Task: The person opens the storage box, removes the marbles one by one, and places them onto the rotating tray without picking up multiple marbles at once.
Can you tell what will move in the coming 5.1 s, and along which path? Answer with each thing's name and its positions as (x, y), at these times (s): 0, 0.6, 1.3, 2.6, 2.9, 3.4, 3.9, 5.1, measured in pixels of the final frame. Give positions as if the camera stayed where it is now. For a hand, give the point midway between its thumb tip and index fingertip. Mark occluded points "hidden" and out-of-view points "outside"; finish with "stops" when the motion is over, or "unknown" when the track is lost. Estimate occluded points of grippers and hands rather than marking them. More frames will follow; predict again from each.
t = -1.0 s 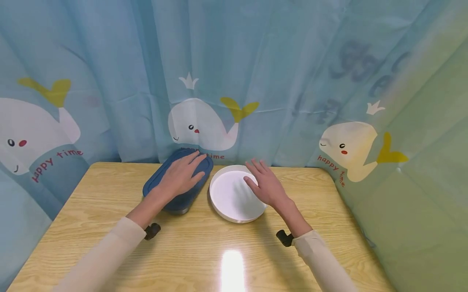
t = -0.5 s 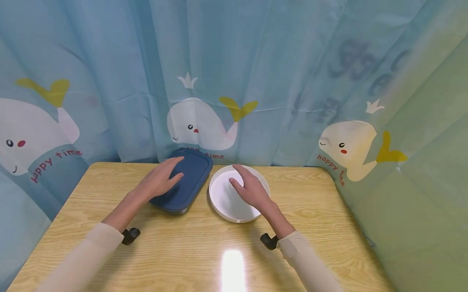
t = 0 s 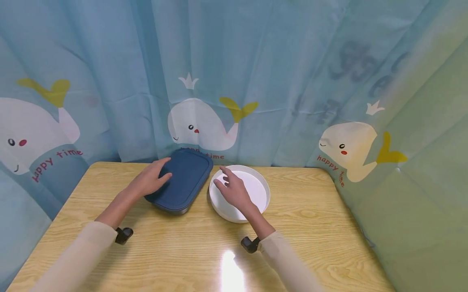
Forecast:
dark blue box lid: (178, 179) (178, 180) (178, 180) (176, 182) (175, 183) (173, 188) (170, 192) (167, 203)
dark blue storage box: (179, 187) (179, 187) (179, 186) (176, 188) (175, 189) (173, 194) (171, 198) (167, 207)
left hand: (170, 166) (164, 167) (162, 171) (156, 178) (153, 180) (150, 184) (147, 189) (141, 203)
right hand: (217, 173) (203, 178) (199, 181) (197, 184) (196, 184) (196, 187) (194, 192) (193, 203)

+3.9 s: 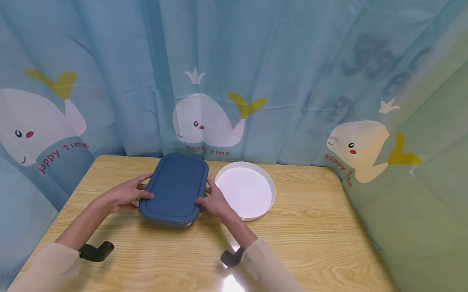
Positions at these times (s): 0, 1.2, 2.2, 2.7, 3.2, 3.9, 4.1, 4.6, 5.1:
dark blue box lid: (175, 188) (171, 199) (170, 202) stops
dark blue storage box: (175, 195) (172, 204) (171, 207) stops
left hand: (151, 185) (145, 199) (143, 203) (143, 203) stops
right hand: (199, 189) (197, 200) (196, 202) stops

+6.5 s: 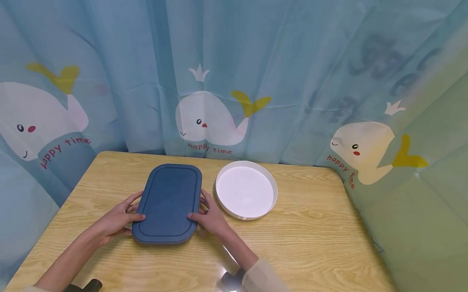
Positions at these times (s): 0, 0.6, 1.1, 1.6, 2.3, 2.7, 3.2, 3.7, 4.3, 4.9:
left hand: (143, 205) (142, 204) (138, 201) (162, 220) (168, 239) (167, 242) stops
right hand: (194, 202) (191, 211) (189, 217) stops

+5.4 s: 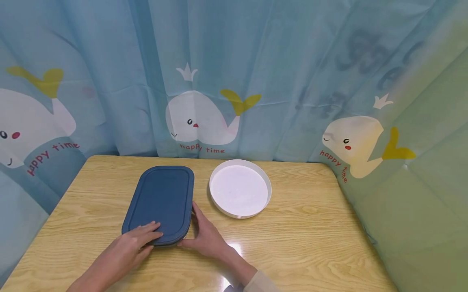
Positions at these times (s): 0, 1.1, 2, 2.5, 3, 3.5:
dark blue box lid: (159, 204) (157, 198) (147, 185) (140, 180) (117, 178) (103, 180)
left hand: (158, 244) (155, 229) (136, 203) (118, 197) (87, 196) (66, 196)

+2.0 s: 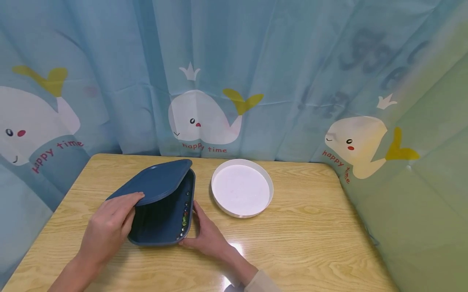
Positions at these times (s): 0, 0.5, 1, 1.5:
dark blue box lid: (150, 183) (143, 179) (120, 176) (106, 178)
left hand: (138, 202) (122, 195) (91, 194) (70, 194)

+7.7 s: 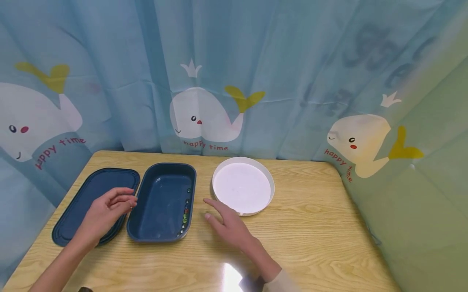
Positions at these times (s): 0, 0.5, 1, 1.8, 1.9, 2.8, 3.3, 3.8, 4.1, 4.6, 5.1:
left hand: (133, 196) (155, 184) (169, 181) (181, 182) (180, 181) (185, 180) (189, 176) (189, 182) (188, 187) stops
right hand: (204, 208) (217, 205) (230, 206) (248, 207) (249, 207) (254, 209) (254, 209) unknown

